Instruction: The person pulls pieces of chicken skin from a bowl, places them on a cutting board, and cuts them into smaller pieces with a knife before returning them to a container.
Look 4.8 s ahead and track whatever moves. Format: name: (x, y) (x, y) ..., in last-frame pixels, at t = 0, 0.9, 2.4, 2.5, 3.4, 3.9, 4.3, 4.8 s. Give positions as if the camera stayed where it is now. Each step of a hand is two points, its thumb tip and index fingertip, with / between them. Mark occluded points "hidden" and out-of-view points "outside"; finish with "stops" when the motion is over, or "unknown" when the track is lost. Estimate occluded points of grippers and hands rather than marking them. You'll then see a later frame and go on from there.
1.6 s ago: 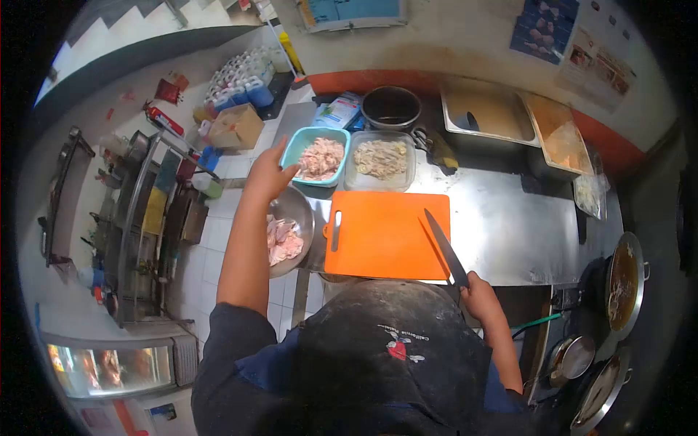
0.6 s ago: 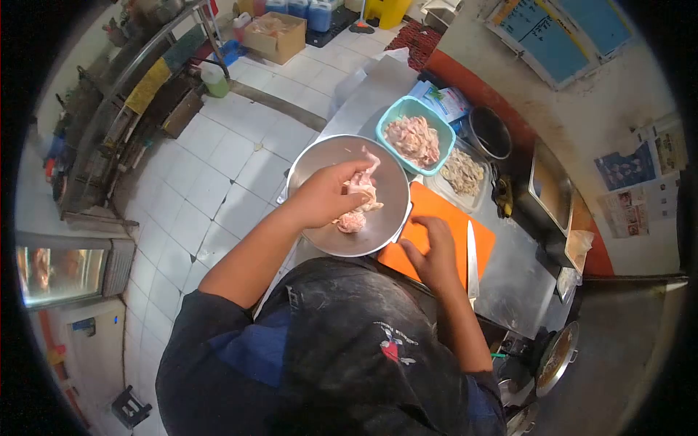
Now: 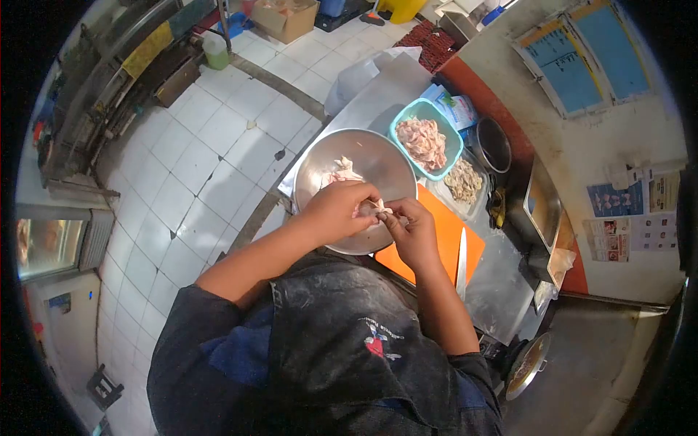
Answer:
large kitchen knife: (461, 278) (461, 278) (461, 278) (461, 278) (461, 278) (464, 282) (473, 281) (478, 295)
piece of raw chicken skin: (372, 208) (376, 207) (361, 185) (371, 188) (451, 261) (446, 261) (453, 266) (481, 263)
left hand: (376, 221)/(378, 198) (383, 213)/(380, 201) (352, 170)/(360, 157) (364, 179)/(375, 174) (435, 257)/(436, 241) (435, 257)/(440, 245) (454, 259)/(454, 255) (479, 267)/(486, 255)
right hand: (382, 218)/(386, 210) (387, 206)/(395, 206) (377, 210)/(389, 195) (372, 207)/(382, 195) (471, 264)/(477, 254) (471, 307)/(472, 303) (472, 309)/(474, 308) (475, 321)/(476, 320)

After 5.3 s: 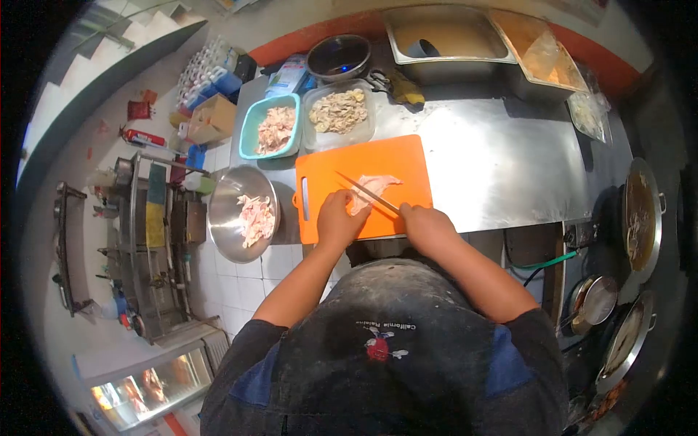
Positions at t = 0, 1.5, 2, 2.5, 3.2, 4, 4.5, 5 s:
large kitchen knife: (382, 202) (408, 211) (398, 217) (442, 208) (410, 186) (413, 192) stops
piece of raw chicken skin: (371, 190) (373, 189) (356, 203) (291, 146) hidden hidden hidden hidden
left hand: (363, 209)/(347, 196) (360, 195)/(357, 194) (360, 225)/(350, 193) (294, 157)/(296, 147) (254, 232)/(251, 217) (208, 218)/(210, 213) (221, 237)/(221, 224) (217, 225)/(217, 224)
right hand: (409, 220)/(411, 218) (433, 236)/(437, 235) (430, 240)/(430, 237) (456, 244)/(463, 238) (425, 217)/(429, 210) (211, 225)/(207, 208) (227, 218)/(228, 216) (223, 216)/(231, 218)

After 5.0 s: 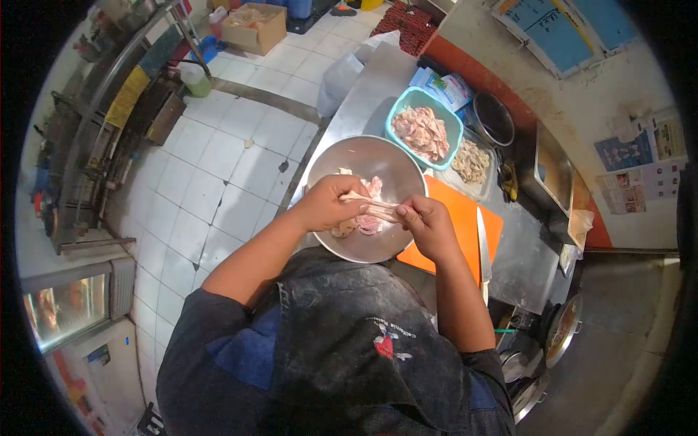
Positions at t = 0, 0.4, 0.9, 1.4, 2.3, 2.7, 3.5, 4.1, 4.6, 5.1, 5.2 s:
large kitchen knife: (484, 257) (484, 257) (484, 257) (484, 257) (470, 254) (473, 298) (463, 283) (478, 272) stops
piece of raw chicken skin: (377, 208) (385, 203) (460, 256) (475, 255) (483, 254) (482, 256) (478, 257) (483, 261) (483, 263) (471, 255) (470, 255)
left hand: (363, 208)/(362, 205) (385, 202)/(384, 194) (455, 245)/(476, 248) (452, 253)/(459, 235) (470, 253)/(467, 251) (467, 253)/(466, 249) (459, 256)/(459, 251) (467, 248)/(464, 242) (477, 242)/(474, 238) (458, 260)/(457, 252) (458, 259)/(458, 251)
right hand: (395, 209)/(399, 217) (389, 226)/(394, 213) (460, 254)/(462, 245) (487, 237)/(484, 236) (486, 283)/(486, 282) (489, 325)/(488, 324) (483, 313)/(481, 312) (491, 308)/(493, 302) (490, 302)/(487, 298) stops

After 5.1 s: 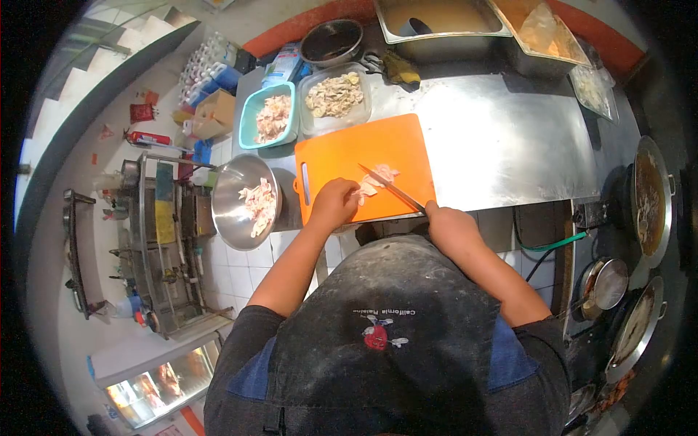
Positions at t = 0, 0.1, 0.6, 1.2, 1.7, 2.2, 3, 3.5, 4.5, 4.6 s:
large kitchen knife: (401, 194) (403, 195) (403, 195) (400, 196) (339, 203) (411, 217) (445, 185) (448, 188) (384, 171) (375, 169)
small strip of raw chicken skin: hidden hidden (332, 175) (338, 192) (333, 195) (335, 197) hidden hidden hidden hidden
left hand: (359, 196)/(355, 189) (357, 195)/(355, 187) (319, 168)/(320, 166) (330, 201)/(326, 196) (338, 203)/(331, 203) (329, 207)/(325, 201) (378, 200)/(377, 175) (360, 186)/(363, 181) (258, 215)/(250, 198) (255, 211)/(252, 201)
right hand: (437, 217)/(436, 216) (438, 218)/(437, 217) (438, 220)/(437, 218) (435, 224)/(435, 219) (377, 212)/(381, 210) (453, 230)/(455, 227) (474, 226)/(477, 218) (475, 228)/(480, 221) (415, 203)/(421, 194) (406, 202)/(415, 193)

